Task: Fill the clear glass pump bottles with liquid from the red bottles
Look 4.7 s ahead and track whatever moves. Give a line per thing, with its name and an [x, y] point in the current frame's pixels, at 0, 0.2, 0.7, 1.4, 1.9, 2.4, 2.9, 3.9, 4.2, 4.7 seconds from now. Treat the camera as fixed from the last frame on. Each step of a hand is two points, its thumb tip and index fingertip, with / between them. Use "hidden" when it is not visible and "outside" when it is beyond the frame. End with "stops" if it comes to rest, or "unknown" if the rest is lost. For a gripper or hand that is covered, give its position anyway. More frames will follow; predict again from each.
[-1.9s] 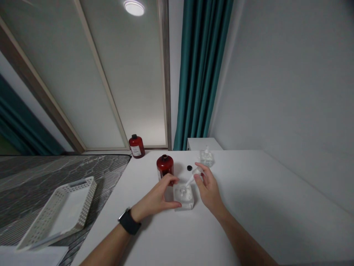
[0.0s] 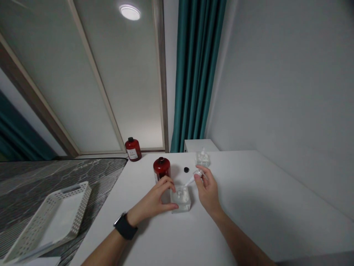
white pump head with tube: [197, 174] [203, 171] [204, 170] [201, 174] [200, 174] [201, 176] [199, 175] stops
left hand: [178, 205]/[175, 195] [177, 205]/[175, 195] [176, 204]/[175, 195] [176, 204]/[175, 195] [176, 204]/[175, 195] [176, 204]/[175, 195] [176, 204]/[175, 195] [177, 206]/[175, 194] [177, 207]/[175, 195] [160, 179]/[158, 170]
right hand: [196, 174]/[194, 167] [202, 169]/[202, 164] [200, 168]/[205, 169] [197, 172]/[201, 174] [198, 171]/[201, 174] [203, 181]/[196, 171] [202, 179]/[195, 171] [183, 216]/[177, 185] [179, 213]/[175, 187] [179, 213]/[175, 187]

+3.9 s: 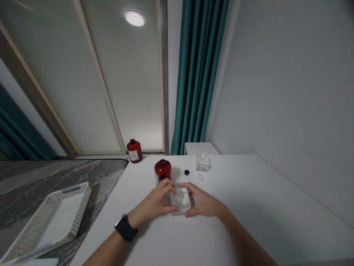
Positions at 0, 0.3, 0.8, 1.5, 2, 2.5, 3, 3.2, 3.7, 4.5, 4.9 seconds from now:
clear square glass bottle: [181, 200] [181, 200] [180, 201] [180, 201] [183, 194] [186, 188] stops
red bottle without cap: [163, 171] [163, 171] [163, 171] [163, 176] [165, 185] stops
left hand: [178, 209]/[176, 197] [178, 209]/[176, 197] [162, 181]/[160, 173] [167, 175]/[162, 161] [171, 189]/[166, 169] [173, 192]/[167, 170] [173, 188]/[166, 171] [172, 189]/[167, 170] [169, 198]/[169, 172] [168, 197]/[170, 174] [171, 199]/[170, 174]
right hand: [184, 219]/[178, 187] [180, 216]/[176, 189] [180, 215]/[176, 189] [180, 214]/[176, 190] [182, 205]/[181, 183] [181, 199]/[184, 179] [179, 194]/[186, 176] [179, 193]/[187, 174] [181, 194]/[191, 166] [181, 195]/[187, 169] [181, 195]/[187, 169]

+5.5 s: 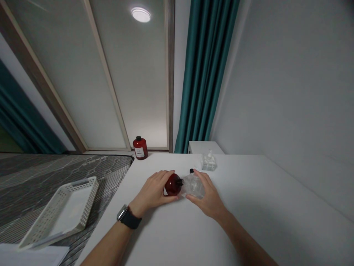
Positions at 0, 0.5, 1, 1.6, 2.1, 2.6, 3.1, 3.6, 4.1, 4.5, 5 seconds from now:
clear square glass bottle: [192, 186] [195, 184] [197, 183] [196, 182] [195, 181] [195, 179] stops
left hand: [179, 197]/[176, 173] [180, 196]/[176, 173] [180, 194]/[177, 172] [180, 193]/[176, 171] [181, 192]/[175, 171] stops
right hand: [188, 194]/[192, 170] [188, 192]/[192, 167] [191, 191]/[195, 166] [190, 190]/[192, 163] [190, 188]/[190, 161] [190, 187]/[189, 160] stops

